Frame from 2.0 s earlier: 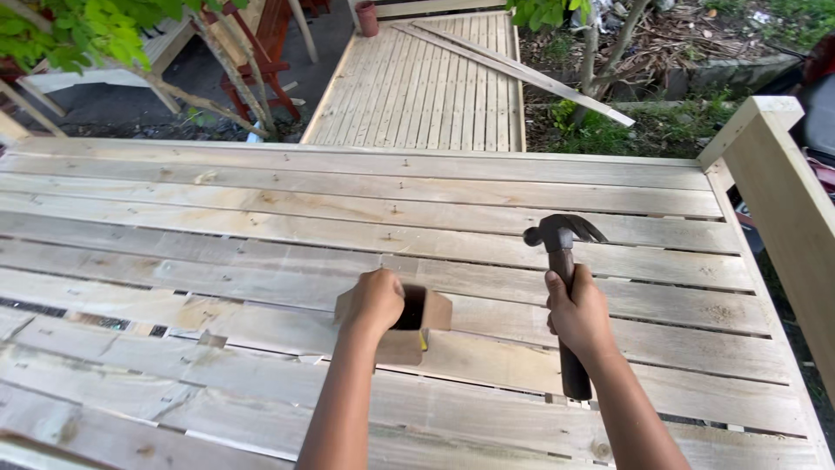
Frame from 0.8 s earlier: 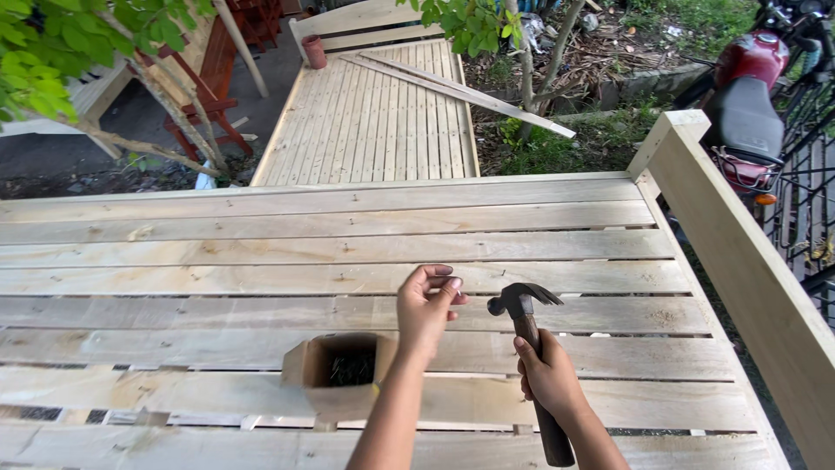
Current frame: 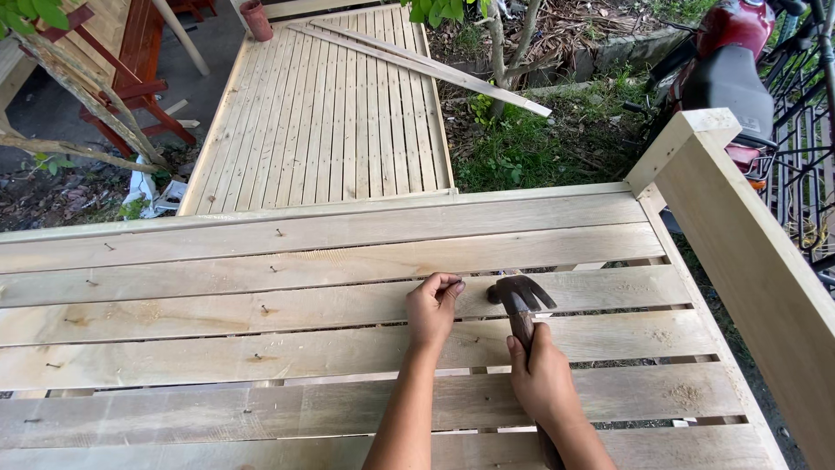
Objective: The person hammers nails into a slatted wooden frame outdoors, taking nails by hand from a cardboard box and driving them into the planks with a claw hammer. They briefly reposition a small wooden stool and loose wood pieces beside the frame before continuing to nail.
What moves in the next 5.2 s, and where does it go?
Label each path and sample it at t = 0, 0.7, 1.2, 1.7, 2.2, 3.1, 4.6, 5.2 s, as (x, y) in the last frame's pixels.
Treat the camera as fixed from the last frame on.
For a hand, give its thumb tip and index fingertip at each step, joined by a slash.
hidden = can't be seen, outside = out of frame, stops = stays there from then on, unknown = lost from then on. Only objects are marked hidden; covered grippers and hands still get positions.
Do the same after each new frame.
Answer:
claw hammer: (527, 346) (532, 353) (529, 348) (521, 322) (511, 330) (423, 419) (528, 343) (525, 307)
metal nail: (455, 285) (461, 292) (467, 297) (467, 296) (465, 287) stops
metal nail: hidden hidden hidden hidden hidden hidden (438, 303) (448, 239)
left hand: (461, 283)/(459, 280) (467, 291)/(465, 288) (469, 295)/(454, 277) (467, 295)/(453, 272) (442, 293)/(437, 261) (313, 398)/(317, 387) (445, 298)/(445, 299) (449, 237)/(443, 240)
right hand: (513, 337)/(531, 340) (516, 339)/(531, 345) (510, 331)/(523, 338) (503, 314)/(519, 315) (498, 313)/(515, 315) (398, 410)/(409, 416) (514, 324)/(516, 338) (518, 287)/(515, 304)

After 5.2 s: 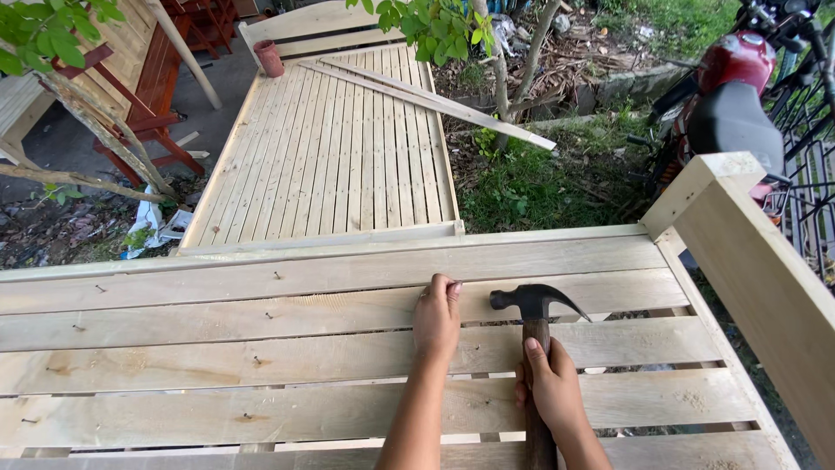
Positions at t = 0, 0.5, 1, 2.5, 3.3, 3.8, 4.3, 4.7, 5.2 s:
claw hammer: (538, 359) (534, 363) (534, 364) (535, 363) (519, 327) (516, 324) (514, 342) (449, 458) outside
metal nail: (455, 283) (463, 287) (466, 287) (470, 300) (469, 295) (468, 285) stops
left hand: (456, 281)/(450, 284) (461, 288)/(456, 287) (462, 286)/(455, 285) (473, 300)/(456, 263) (476, 294)/(454, 259) (454, 296)/(438, 251) (415, 341)/(418, 321) (280, 469)/(289, 463) (310, 467)/(318, 457)
right hand: (530, 337)/(527, 355) (527, 342)/(524, 359) (525, 342)/(521, 359) (527, 340)/(522, 358) (500, 316)/(517, 317) (497, 312)/(513, 317) (498, 324)/(505, 337) (426, 429)/(431, 446) outside

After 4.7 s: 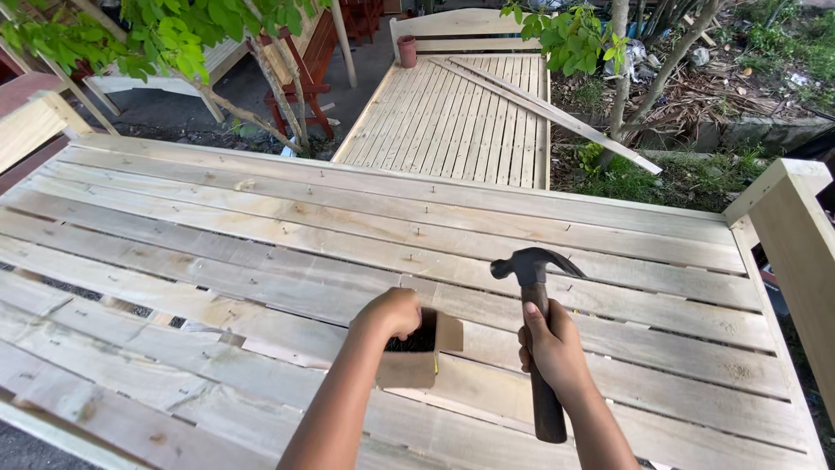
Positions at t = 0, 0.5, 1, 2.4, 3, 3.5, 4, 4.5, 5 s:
claw hammer: (539, 326) (518, 354) (512, 352) (595, 270) (607, 269) (601, 272) (600, 271) (600, 245) (595, 243)
metal nail: hidden hidden hidden (555, 216) (573, 203) (574, 203) (574, 207) stops
left hand: (408, 324)/(410, 326) (420, 337)/(423, 335) (413, 332)/(418, 328) (539, 236)/(534, 230) (562, 222)/(558, 224) (563, 224)/(558, 225) (563, 227)/(559, 229) (564, 230)/(562, 230) (546, 229)/(545, 210)
right hand: (529, 302)/(527, 319) (504, 334)/(507, 350) (498, 333)/(500, 349) (584, 255)/(598, 263) (599, 254)/(603, 269) (595, 255)/(604, 267) (592, 255)/(601, 269) (588, 235)/(600, 241) (588, 226)/(599, 235)

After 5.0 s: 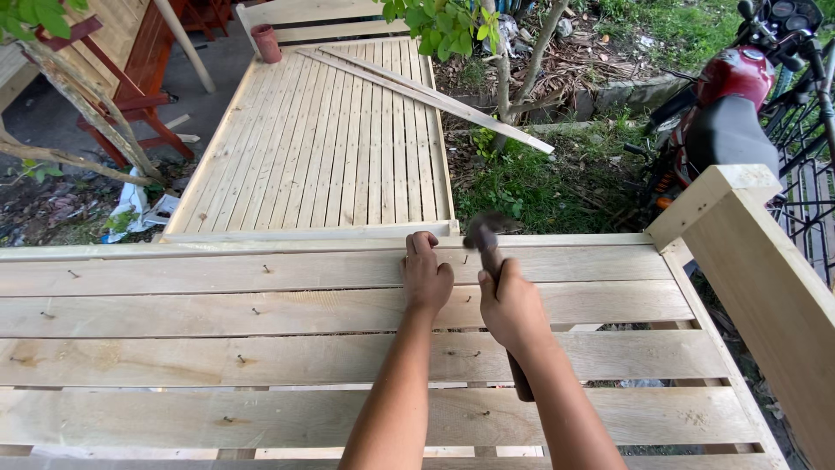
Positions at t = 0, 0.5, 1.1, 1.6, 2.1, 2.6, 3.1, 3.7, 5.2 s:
claw hammer: (498, 287) (515, 309) (485, 427) outside outside outside outside outside (669, 353)
left hand: (441, 265)/(434, 242) (422, 258)/(424, 240) (378, 402)/(377, 405) (310, 453)/(320, 436) outside/(283, 451) outside outside outside (584, 282)/(581, 266)
right hand: (486, 268)/(502, 274) (498, 290)/(511, 298) (465, 408)/(469, 416) outside outside outside outside outside (657, 336)/(667, 343)

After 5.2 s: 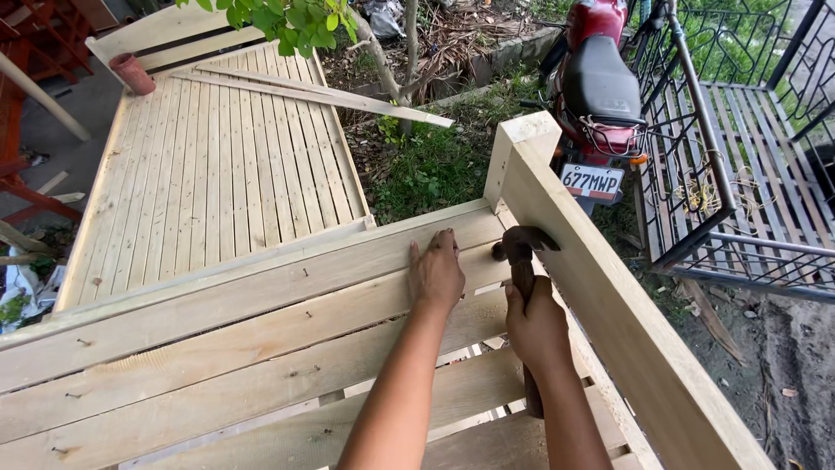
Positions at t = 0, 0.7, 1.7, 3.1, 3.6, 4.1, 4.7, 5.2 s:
claw hammer: (524, 298) (530, 302) (529, 265) (532, 247) (531, 239) (545, 234) (532, 230) (527, 237)
left hand: (453, 250)/(449, 235) (487, 212)/(489, 210) (494, 221)/(492, 216) (474, 247)/(469, 224) (478, 242)/(471, 219) (481, 240)/(475, 218) (482, 240)/(476, 218) (475, 245)/(470, 215)
right hand: (509, 286)/(524, 288) (515, 289)/(526, 292) (513, 264)/(530, 260) (510, 238)/(533, 239) (507, 227)/(531, 226) (525, 233)/(547, 233) (506, 230)/(529, 238) (510, 232)/(527, 234)

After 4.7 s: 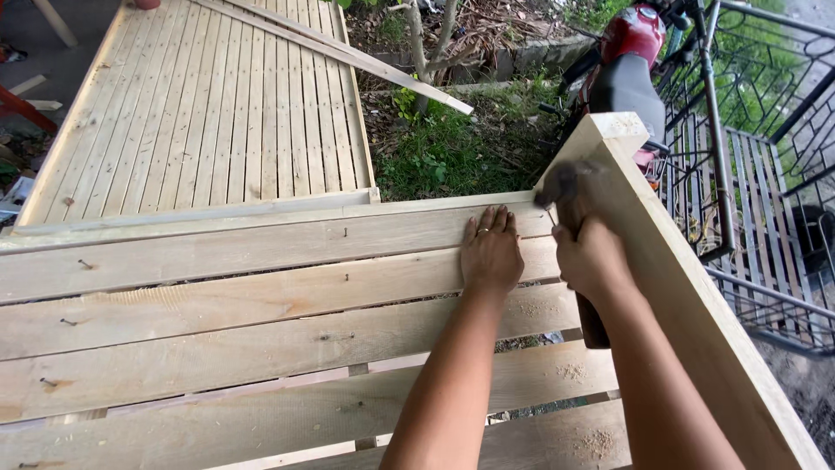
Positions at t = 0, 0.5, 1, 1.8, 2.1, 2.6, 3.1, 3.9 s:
claw hammer: (575, 238) (566, 243) (581, 326) (550, 331) (590, 397) (560, 465) (561, 435) outside
pale wooden slat with brown stain: (78, 377) (78, 377) (78, 377) (57, 380) (46, 381) (51, 365) outside outside
pale wooden slat: (104, 440) (104, 440) (104, 440) outside outside outside outside outside
greyish wooden slat: hidden hidden hidden (350, 457) outside outside outside outside
left hand: (514, 238)/(509, 214) (504, 241)/(503, 209) (516, 234)/(505, 207) (475, 348)/(468, 309) (487, 418)/(459, 357) (491, 368)/(465, 312) (460, 416)/(457, 372) outside/(210, 462)
right hand: (550, 233)/(569, 244) (550, 235)/(564, 240) (556, 308)/(572, 328) (536, 314)/(546, 323) (575, 391)/(576, 399) (547, 463)/(546, 460) (545, 421)/(558, 426) outside

